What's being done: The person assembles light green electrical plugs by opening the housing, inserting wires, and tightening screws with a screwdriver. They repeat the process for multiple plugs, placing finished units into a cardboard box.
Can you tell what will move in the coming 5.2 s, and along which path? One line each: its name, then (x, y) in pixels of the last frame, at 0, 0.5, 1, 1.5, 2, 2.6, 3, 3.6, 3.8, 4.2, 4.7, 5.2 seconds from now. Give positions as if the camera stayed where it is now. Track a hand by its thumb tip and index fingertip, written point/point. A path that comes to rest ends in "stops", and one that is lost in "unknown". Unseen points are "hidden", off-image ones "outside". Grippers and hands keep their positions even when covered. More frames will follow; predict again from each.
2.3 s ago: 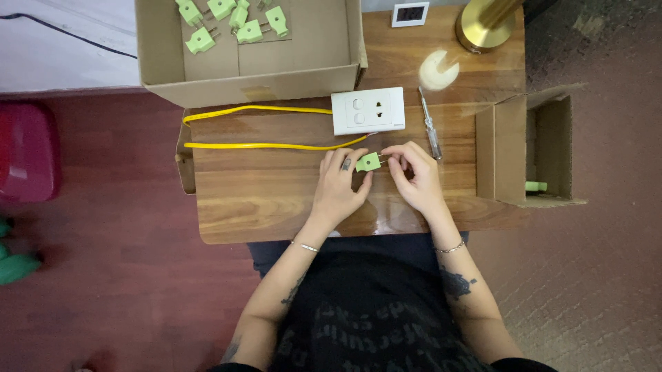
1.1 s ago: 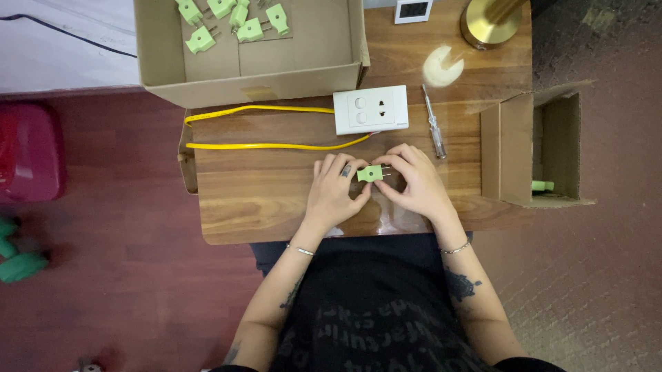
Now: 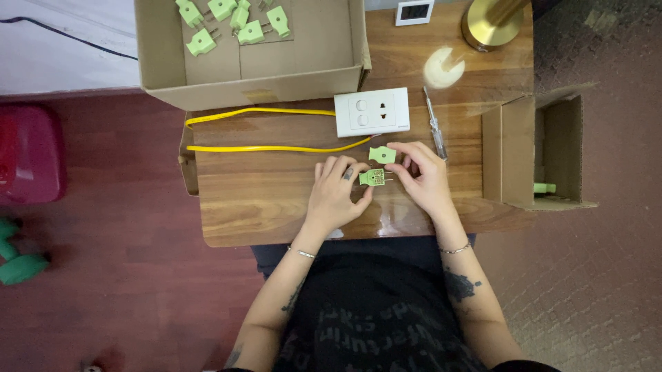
light green plug cover: (383, 155) (381, 157) (383, 156) (396, 151) stops
brass plug prong: (387, 173) (386, 172) (386, 172) (385, 173) (386, 173) (385, 173) (386, 170) (393, 159) stops
brass plug prong: (388, 180) (387, 180) (387, 180) (386, 180) (387, 180) (386, 180) (386, 179) (386, 180) (386, 179) (384, 180) (386, 180) (392, 166)
right hand: (388, 164)/(389, 145) (392, 163)/(383, 154) (390, 161)/(384, 155) (402, 160)/(398, 154) (392, 174)/(389, 171) (389, 171)/(389, 172) (393, 171)/(392, 170) (401, 162)/(401, 163) (401, 162)/(401, 163) (389, 181)/(391, 178) (387, 183)/(389, 178) (399, 168)/(400, 167)

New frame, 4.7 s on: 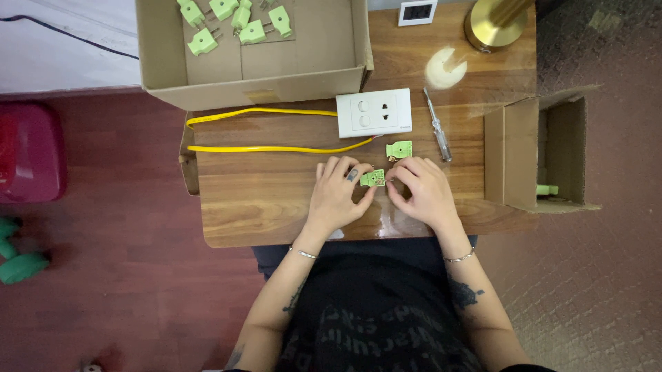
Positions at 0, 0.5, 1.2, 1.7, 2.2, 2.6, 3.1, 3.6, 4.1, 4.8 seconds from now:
brass plug prong: (388, 181) (394, 167) (391, 168) hidden hidden hidden hidden hidden hidden hidden
yellow electrical cable: (246, 149) (246, 149) (246, 149) (246, 149) (248, 149) (246, 154) (243, 159) stops
left hand: (373, 191)/(371, 172) (373, 191)/(372, 172) (374, 191)/(371, 172) (373, 193)/(371, 172) (359, 155)/(368, 147) (357, 156)/(359, 154) (349, 178)/(352, 177) (350, 181)/(353, 178) (357, 179)/(360, 175) (350, 178)/(358, 178)
right hand: (389, 183)/(391, 179) (401, 169)/(402, 168) (398, 169)/(399, 167) (383, 186)/(384, 168) stops

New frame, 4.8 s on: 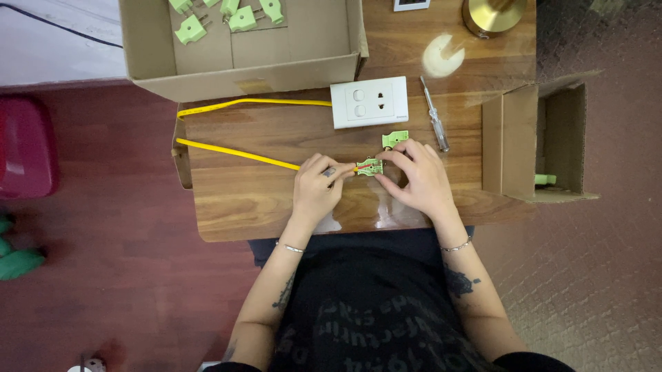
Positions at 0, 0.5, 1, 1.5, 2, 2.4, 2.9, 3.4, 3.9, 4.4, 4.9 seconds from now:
brass plug prong: (389, 148) (389, 148) (389, 148) (389, 148) (389, 148) (389, 148) (389, 148) (389, 148) (392, 150) (385, 157) (382, 162)
brass plug prong: hidden hidden hidden (386, 158) (390, 157) (381, 169) stops
right hand: (378, 176)/(379, 158) (378, 176)/(380, 158) (378, 177)/(379, 158) (394, 162)/(393, 159) (394, 160)/(395, 159) (387, 168)/(387, 167) (391, 167)/(384, 173) (386, 171)/(384, 172) (403, 154)/(403, 154) (396, 158)/(395, 159) (391, 161)/(391, 163)

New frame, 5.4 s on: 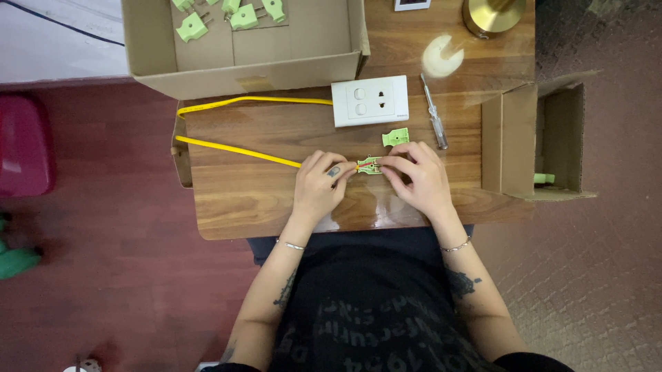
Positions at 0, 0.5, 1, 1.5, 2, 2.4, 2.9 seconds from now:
right hand: (382, 166)/(381, 164) (382, 167)/(382, 161) (399, 152)/(391, 145) (400, 148)/(394, 138) (399, 148)/(400, 133) (397, 151)/(403, 132) (392, 154)/(399, 135)

